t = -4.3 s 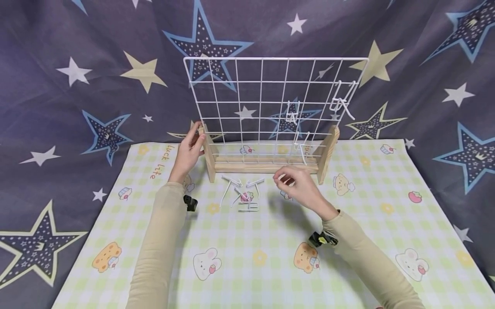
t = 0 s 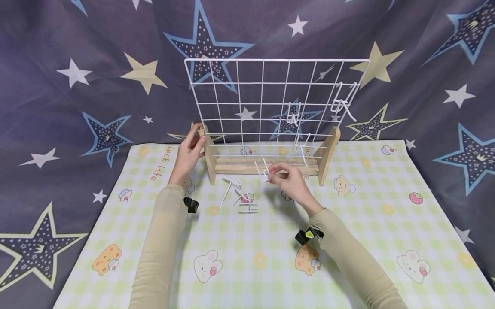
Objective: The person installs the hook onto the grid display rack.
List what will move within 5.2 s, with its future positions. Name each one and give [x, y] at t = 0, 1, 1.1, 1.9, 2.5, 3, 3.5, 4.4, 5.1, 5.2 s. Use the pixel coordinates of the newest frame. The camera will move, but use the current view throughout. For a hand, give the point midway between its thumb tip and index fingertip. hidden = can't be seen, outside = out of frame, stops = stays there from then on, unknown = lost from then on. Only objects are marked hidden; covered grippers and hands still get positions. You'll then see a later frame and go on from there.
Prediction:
white metal grid hook: [263, 172] [261, 152] [259, 150] [257, 132] [253, 114] stops
right hand: [263, 174] [261, 155] [260, 152] [256, 135] [252, 120] [250, 121] [248, 128] [249, 147] [250, 155] [249, 157]

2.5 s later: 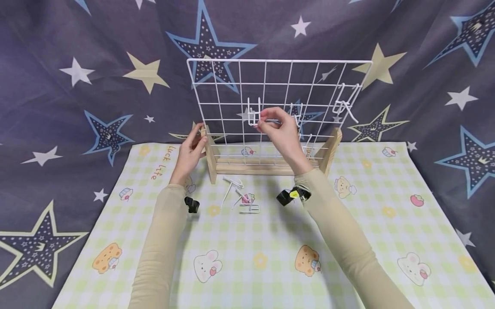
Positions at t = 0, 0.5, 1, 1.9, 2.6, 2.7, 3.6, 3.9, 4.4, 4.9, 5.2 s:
right hand: [254, 120] [252, 122] [250, 129] [250, 148] [251, 156] [251, 158] [251, 171] [251, 175] [250, 187] [247, 202] [246, 205]

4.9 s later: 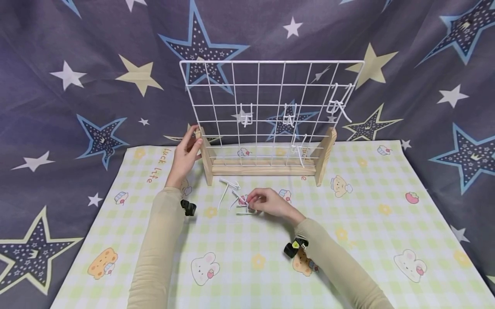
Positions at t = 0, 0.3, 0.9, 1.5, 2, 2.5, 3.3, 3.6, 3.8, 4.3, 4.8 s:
white metal grid hook: [247, 210] [247, 210] [247, 213] [250, 198] [249, 187] [254, 175] [261, 159] [264, 156] stops
right hand: [243, 203] [242, 207] [242, 203] [249, 190] [249, 181] [253, 169] [260, 154] [261, 152] [262, 149] [262, 147] [260, 151]

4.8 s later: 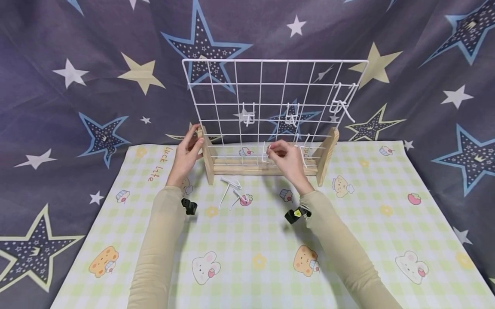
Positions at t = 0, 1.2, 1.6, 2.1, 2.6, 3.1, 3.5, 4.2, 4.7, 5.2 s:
right hand: [262, 151] [262, 168] [261, 175] [255, 182] [245, 188] [230, 191] [224, 194] [229, 197] [231, 202] [238, 191]

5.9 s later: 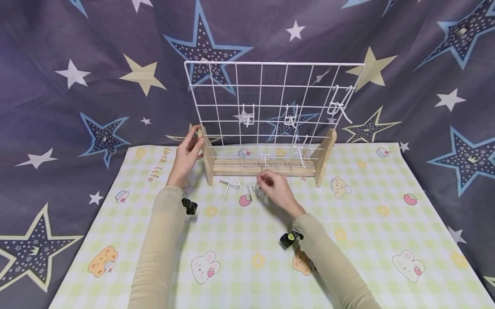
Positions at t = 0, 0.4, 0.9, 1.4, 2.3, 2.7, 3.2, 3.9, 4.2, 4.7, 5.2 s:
white metal grid hook: [254, 189] [259, 185] [249, 179] [241, 172] [233, 154] [230, 145] [230, 138] [230, 145] stops
right hand: [252, 179] [250, 181] [244, 176] [236, 169] [229, 152] [226, 144] [224, 140] [222, 152] [221, 155] [224, 168] [220, 186]

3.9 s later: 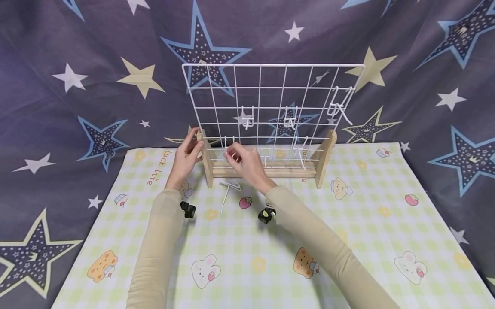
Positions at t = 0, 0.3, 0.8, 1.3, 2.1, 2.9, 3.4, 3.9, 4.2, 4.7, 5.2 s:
right hand: [221, 154] [221, 157] [224, 171] [220, 188] [223, 197] [231, 188] [233, 190] [229, 191] [225, 187] [221, 191] [225, 191]

